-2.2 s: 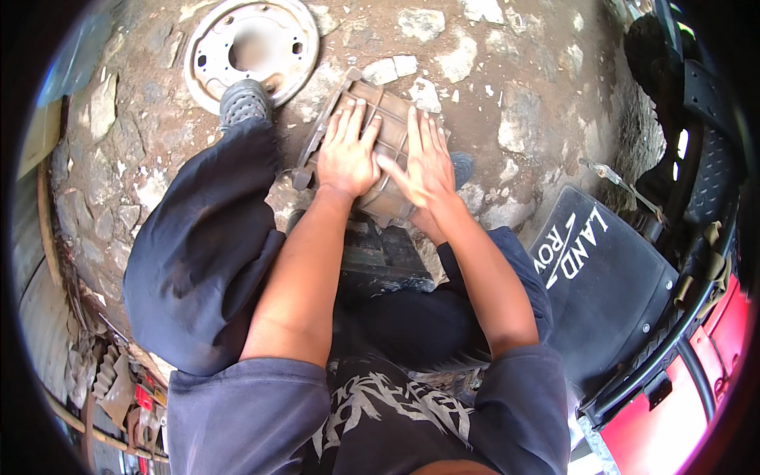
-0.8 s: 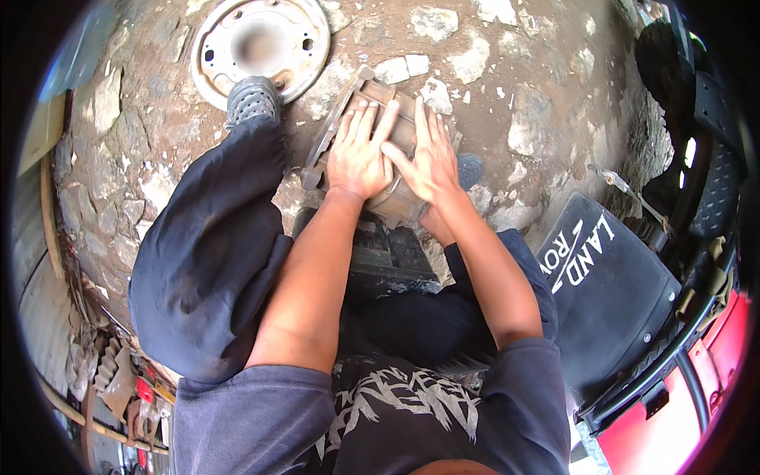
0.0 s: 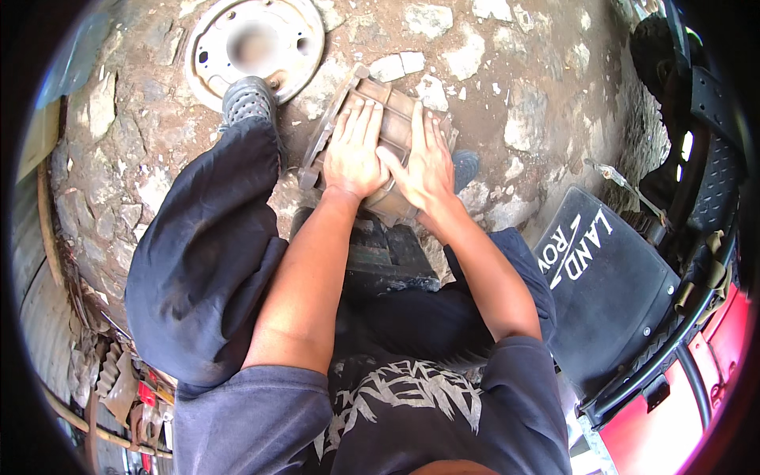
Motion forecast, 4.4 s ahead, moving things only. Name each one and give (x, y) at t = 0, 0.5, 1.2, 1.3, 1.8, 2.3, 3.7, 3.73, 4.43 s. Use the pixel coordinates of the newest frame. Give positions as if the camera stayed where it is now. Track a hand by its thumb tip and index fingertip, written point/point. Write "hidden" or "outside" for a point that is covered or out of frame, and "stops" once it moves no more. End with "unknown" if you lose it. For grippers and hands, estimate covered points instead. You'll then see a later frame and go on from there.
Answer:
left hand: (381, 148)/(377, 104) (380, 149)/(377, 104) (380, 147)/(378, 108) (382, 147)/(380, 108) (378, 145)/(378, 106) (378, 143)/(376, 106) (374, 133)/(370, 99) (373, 133)/(369, 99) unknown
right hand: (378, 144)/(429, 101) (384, 134)/(438, 99) (382, 127)/(432, 83) (388, 122)/(433, 81) (382, 119)/(429, 80) (392, 156)/(417, 127) (383, 128)/(416, 98) (376, 131)/(419, 98) (361, 115)/(414, 75)

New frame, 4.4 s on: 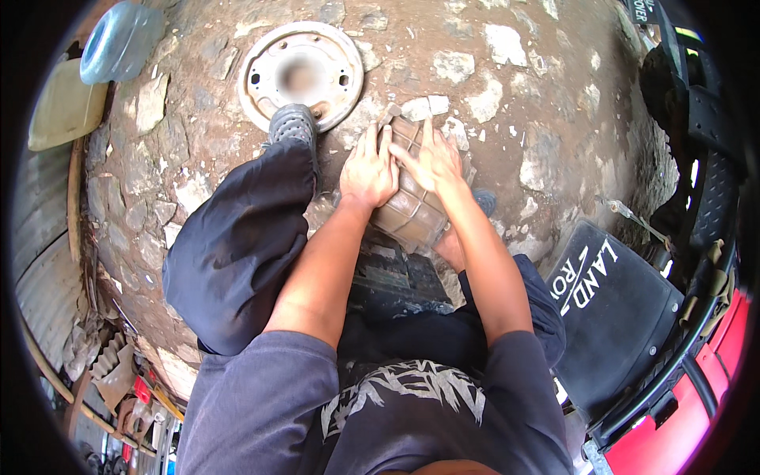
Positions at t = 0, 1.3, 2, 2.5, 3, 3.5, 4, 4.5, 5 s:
right hand: (391, 149)/(438, 116) (403, 134)/(437, 110) (396, 135)/(435, 110) (392, 125)/(427, 102) (392, 128)/(423, 99) (395, 125)/(422, 97) (393, 127)/(417, 97) (401, 121)/(418, 97) (398, 122)/(421, 100)

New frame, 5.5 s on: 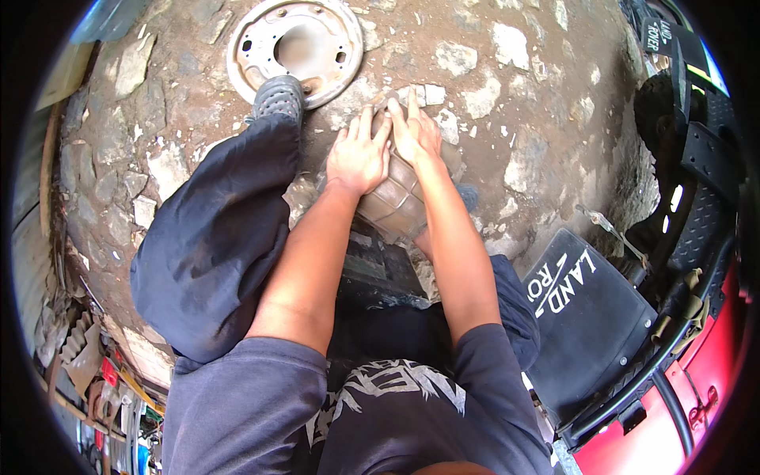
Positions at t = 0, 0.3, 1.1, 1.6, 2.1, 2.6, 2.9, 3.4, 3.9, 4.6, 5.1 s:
right hand: (386, 105)/(415, 91) (395, 135)/(427, 108) (386, 163)/(421, 114) (382, 163)/(416, 115) (383, 163)/(418, 121) (418, 146)/(441, 130) (418, 142)/(438, 126) (401, 152)/(439, 128) (398, 157)/(439, 133) (406, 134)/(438, 126) (400, 139)/(443, 128)

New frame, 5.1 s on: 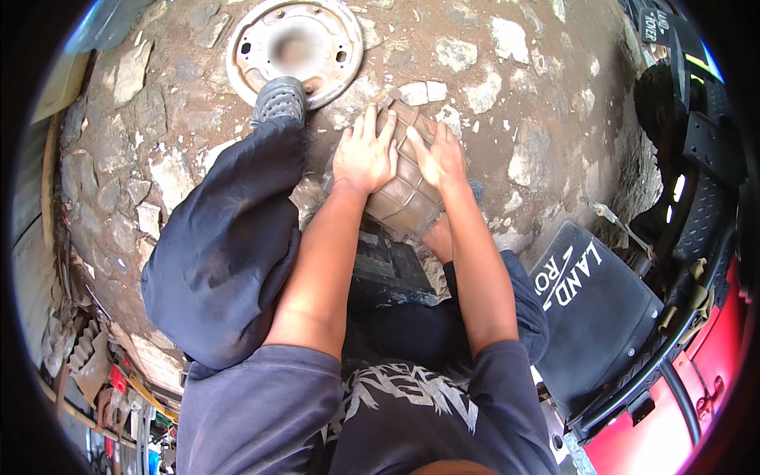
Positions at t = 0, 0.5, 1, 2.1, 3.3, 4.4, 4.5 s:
right hand: (403, 136)/(445, 123) (406, 128)/(443, 122) (411, 117)/(441, 116) (388, 166)/(432, 142) (388, 140)/(435, 111) (381, 109)/(427, 84) (383, 104)/(428, 81)

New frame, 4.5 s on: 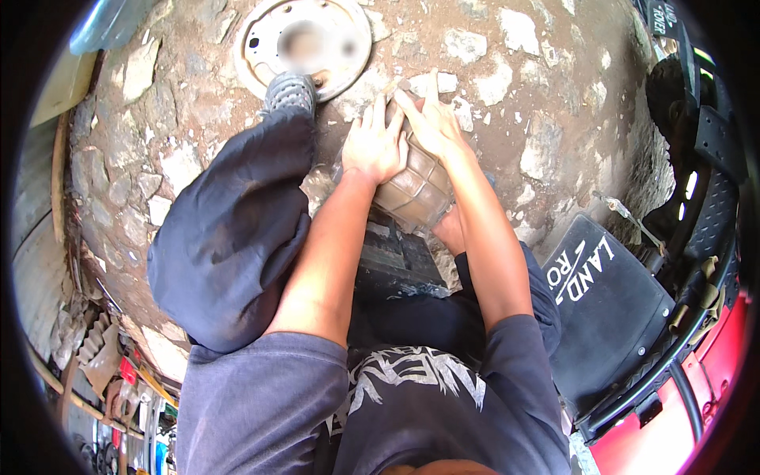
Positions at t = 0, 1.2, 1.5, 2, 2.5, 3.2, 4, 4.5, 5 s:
small reddish-brown sandpaper piece: hidden hidden hidden hidden hidden hidden (415, 133) (422, 139) (564, 148)
left hand: (404, 138)/(398, 106) (408, 137)/(404, 105) (406, 136)/(403, 104) (407, 138)/(402, 104) (405, 136)/(402, 103) (408, 135)/(406, 105) (406, 134)/(402, 101) (403, 124)/(399, 98) (576, 99)/(556, 110)
right hand: (397, 96)/(442, 75) (417, 100)/(441, 99) (419, 105)/(439, 104) (415, 108)/(439, 101) (409, 112)/(440, 102) (414, 90)/(437, 96) (391, 150)/(433, 116) (428, 135)/(434, 127) (597, 188)/(591, 152)

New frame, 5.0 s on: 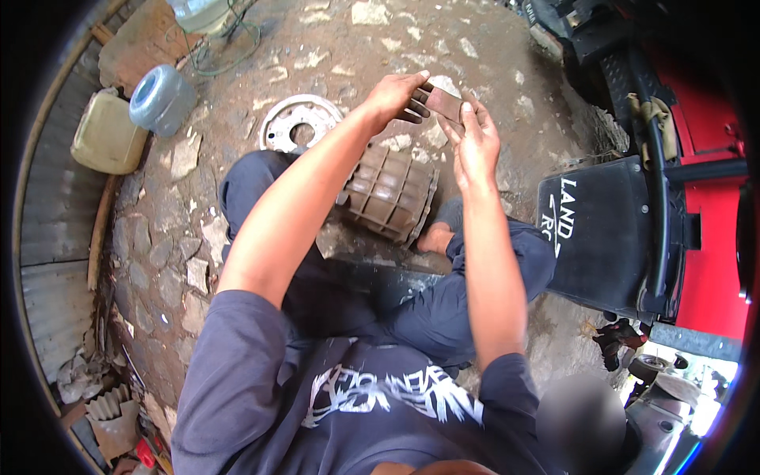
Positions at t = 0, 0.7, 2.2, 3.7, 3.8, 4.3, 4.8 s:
small reddish-brown sandpaper piece: (444, 103) (447, 70) (458, 106) (415, 165) (411, 165) (416, 166) (405, 160)
left hand: (427, 74)/(433, 92) (435, 66)/(428, 54) (385, 154)/(379, 139) (381, 190)/(378, 170) stops
right hand: (469, 104)/(462, 97) (457, 74)/(456, 68) (446, 109)/(452, 105) (410, 169)/(405, 164) (407, 169)/(403, 164) (414, 169)/(407, 164) (400, 164)/(400, 158)

